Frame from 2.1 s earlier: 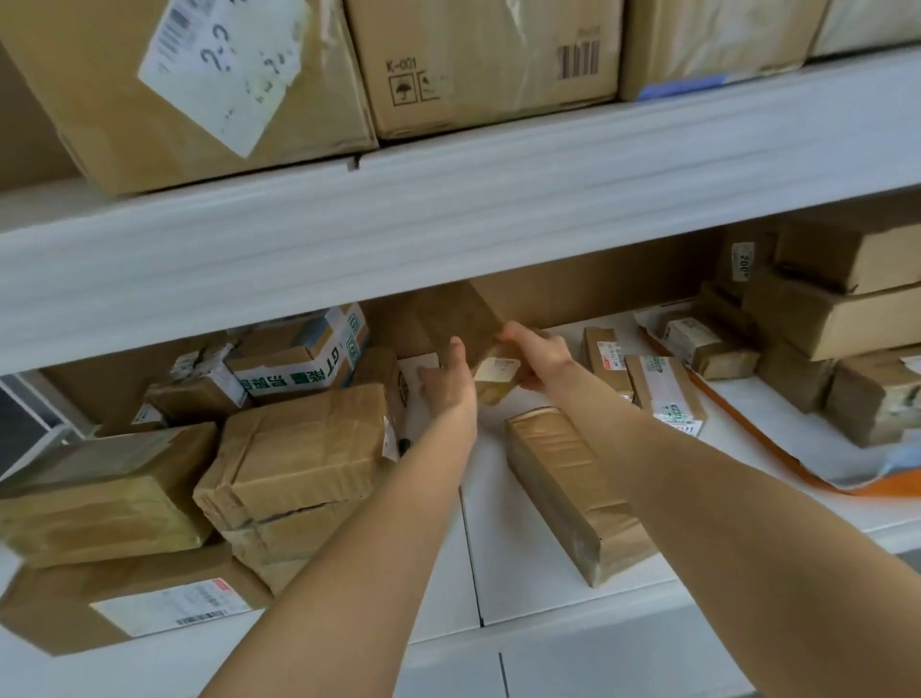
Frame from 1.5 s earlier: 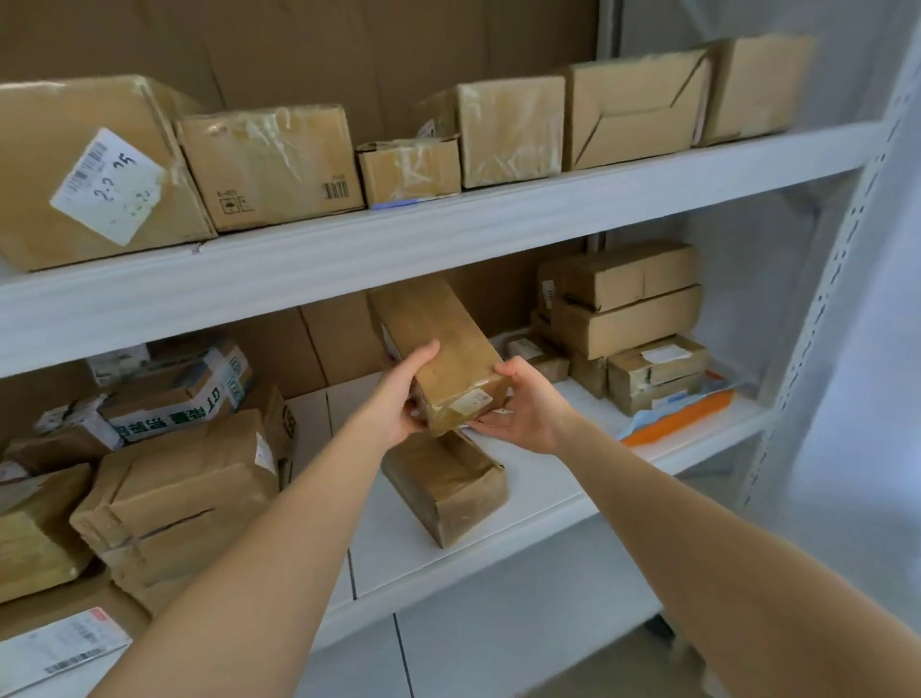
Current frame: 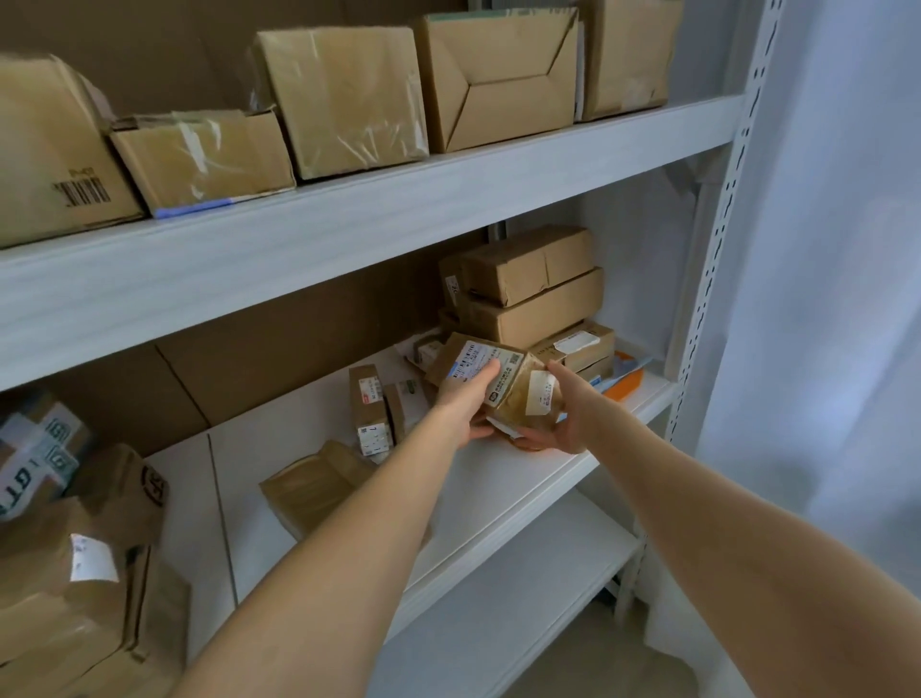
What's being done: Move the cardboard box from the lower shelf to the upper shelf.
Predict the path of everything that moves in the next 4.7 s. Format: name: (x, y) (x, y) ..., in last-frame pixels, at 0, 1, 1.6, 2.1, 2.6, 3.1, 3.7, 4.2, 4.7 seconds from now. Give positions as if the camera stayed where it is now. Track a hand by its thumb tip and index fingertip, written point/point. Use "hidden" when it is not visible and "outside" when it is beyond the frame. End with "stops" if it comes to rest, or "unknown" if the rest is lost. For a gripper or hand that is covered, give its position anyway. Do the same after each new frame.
dented plain cardboard box: (317, 486) (317, 486) (317, 486) (317, 486) (317, 486) (317, 486) (337, 532) (300, 529) (346, 486)
left hand: (502, 368)/(487, 377) (485, 396)/(474, 380) (492, 397)/(489, 383) (436, 395)/(432, 378) (432, 411)/(427, 395) (384, 390)/(369, 372) (327, 515)/(305, 536) (310, 526)/(292, 525) (341, 498)/(320, 490)
right hand: (538, 363)/(531, 405) (490, 395)/(548, 349) (493, 392)/(538, 360) (494, 394)/(543, 361) (497, 389)/(545, 363) (457, 371)/(493, 331) (338, 503)/(383, 499) (316, 503)/(352, 507) (401, 517)/(395, 476)

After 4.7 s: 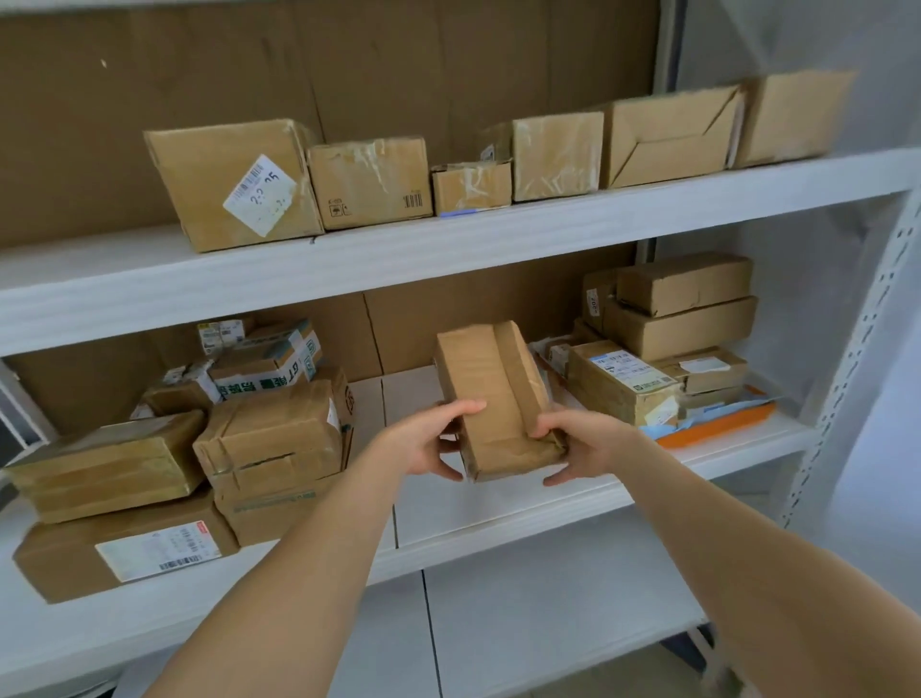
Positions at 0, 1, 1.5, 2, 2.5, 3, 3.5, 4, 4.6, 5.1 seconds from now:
dented plain cardboard box: (498, 399) (817, 148) outside outside (794, 22) (769, 23) (779, 17) (779, 17) hidden hidden
left hand: (491, 410)/(471, 412) (846, 120)/(731, 171) outside outside outside outside (580, 142)/(582, 123) (417, 364)/(421, 344) (305, 409)/(283, 350) (289, 440)/(304, 374)
right hand: (525, 441)/(523, 420) (872, 215)/(851, 229) outside outside outside outside (634, 131)/(674, 114) (463, 322)/(467, 310) (339, 389)/(386, 368) (325, 415)/(368, 400)

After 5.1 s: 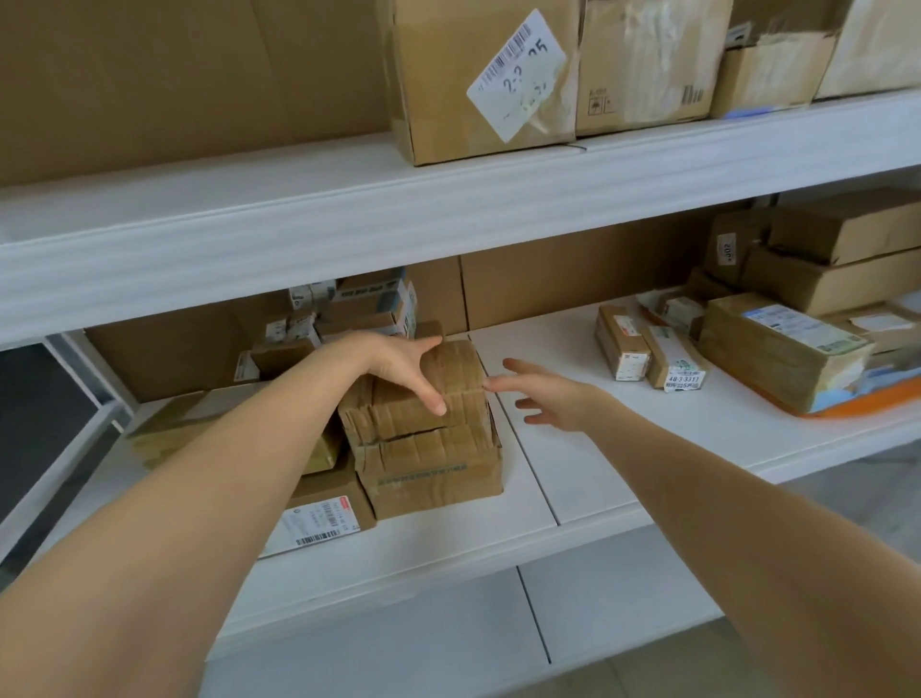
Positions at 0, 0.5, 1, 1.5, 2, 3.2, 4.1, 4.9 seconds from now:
crumpled taped cardboard box with split seam: (414, 391) (499, 354) (587, 361) (593, 413) (614, 409) (635, 415) (643, 415) (715, 359)
HYNAUT cardboard box with white label: (430, 465) (430, 465) (430, 465) (447, 455) (479, 451) (530, 422) stops
left hand: (447, 410)/(437, 333) (533, 325)/(486, 293) (578, 306)/(549, 352) (480, 482)/(484, 392) (548, 402)/(523, 395) (579, 392)/(508, 375) (620, 368)/(602, 368) (703, 335)/(644, 363)
right hand: (475, 381)/(502, 362) (542, 329)/(547, 349) (595, 351)/(564, 368) (584, 383)/(603, 411) (605, 377)/(626, 407) (635, 380)/(652, 410) (590, 411)/(651, 374) (749, 345)/(732, 362)

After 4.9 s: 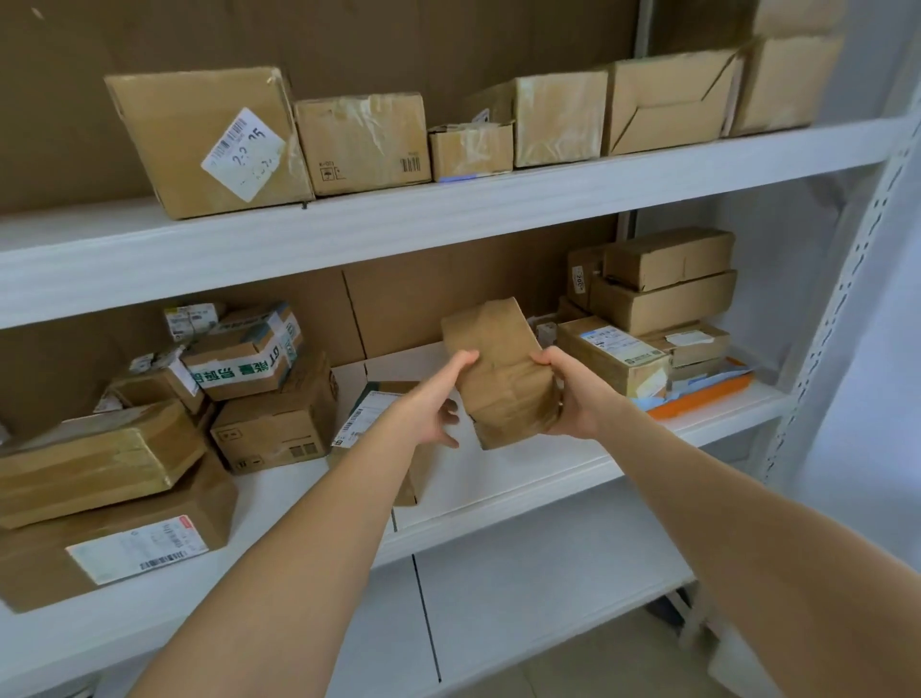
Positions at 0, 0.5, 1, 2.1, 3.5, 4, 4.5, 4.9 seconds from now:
crumpled taped cardboard box with split seam: (501, 371) (560, 352) (679, 189) outside (656, 5) stops
HYNAUT cardboard box with white label: (377, 436) (377, 436) (377, 436) (377, 436) (377, 436) (377, 436) (386, 443) (392, 423)
left hand: (486, 351)/(465, 379) (569, 376)/(540, 372) (700, 224)/(652, 198) outside (430, 284)/(448, 300) (357, 392)/(326, 402) (373, 417)/(367, 441) (372, 415)/(372, 430)
right hand: (527, 359)/(528, 374) (625, 389)/(584, 355) (782, 245)/(704, 216) outside (483, 305)/(490, 284) (398, 408)/(433, 412) (378, 429)/(412, 447) (388, 431)/(409, 434)

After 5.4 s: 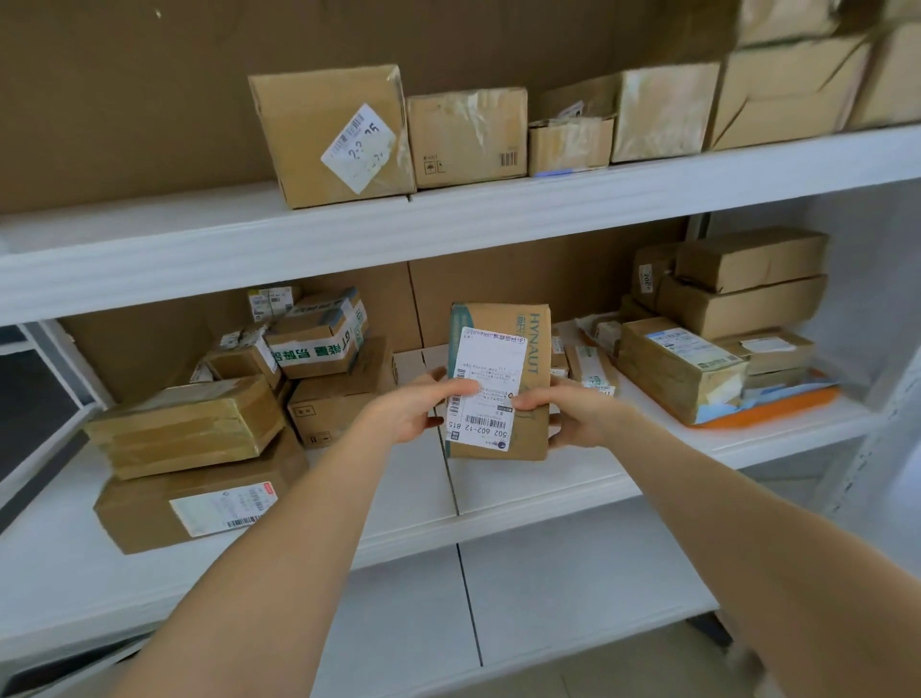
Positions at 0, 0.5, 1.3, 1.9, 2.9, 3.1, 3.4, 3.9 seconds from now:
HYNAUT cardboard box with white label: (498, 381) (610, 355) outside outside outside outside stops
left hand: (482, 392)/(469, 378) (598, 393)/(580, 343) outside outside outside outside (604, 56)/(594, 14) (527, 289)/(524, 277)
right hand: (507, 411)/(510, 386) (647, 409)/(617, 349) outside outside outside outside (682, 67)/(736, 29) (608, 274)/(617, 250)

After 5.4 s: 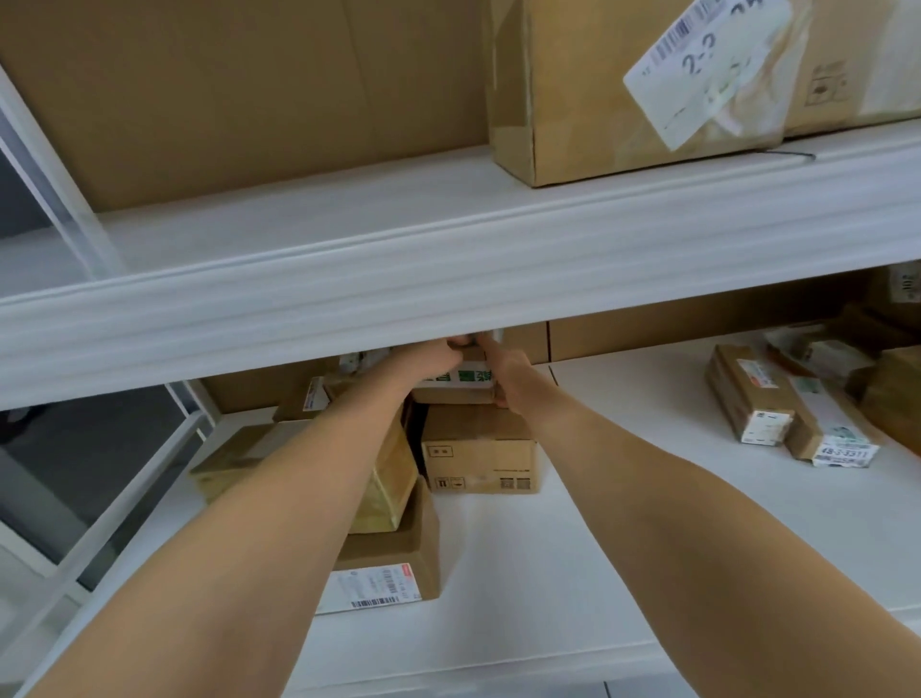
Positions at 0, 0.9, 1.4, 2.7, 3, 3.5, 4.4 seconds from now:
cardboard box with green-lettered fragile tape: (458, 374) (517, 367) (605, 369) outside outside hidden hidden
left hand: (452, 354)/(464, 349) (508, 343)/(482, 343) (535, 338)/(510, 343) outside/(893, 473) outside outside unknown
right hand: (466, 325)/(481, 363) (537, 330)/(553, 349) (609, 355)/(608, 368) outside outside outside unknown

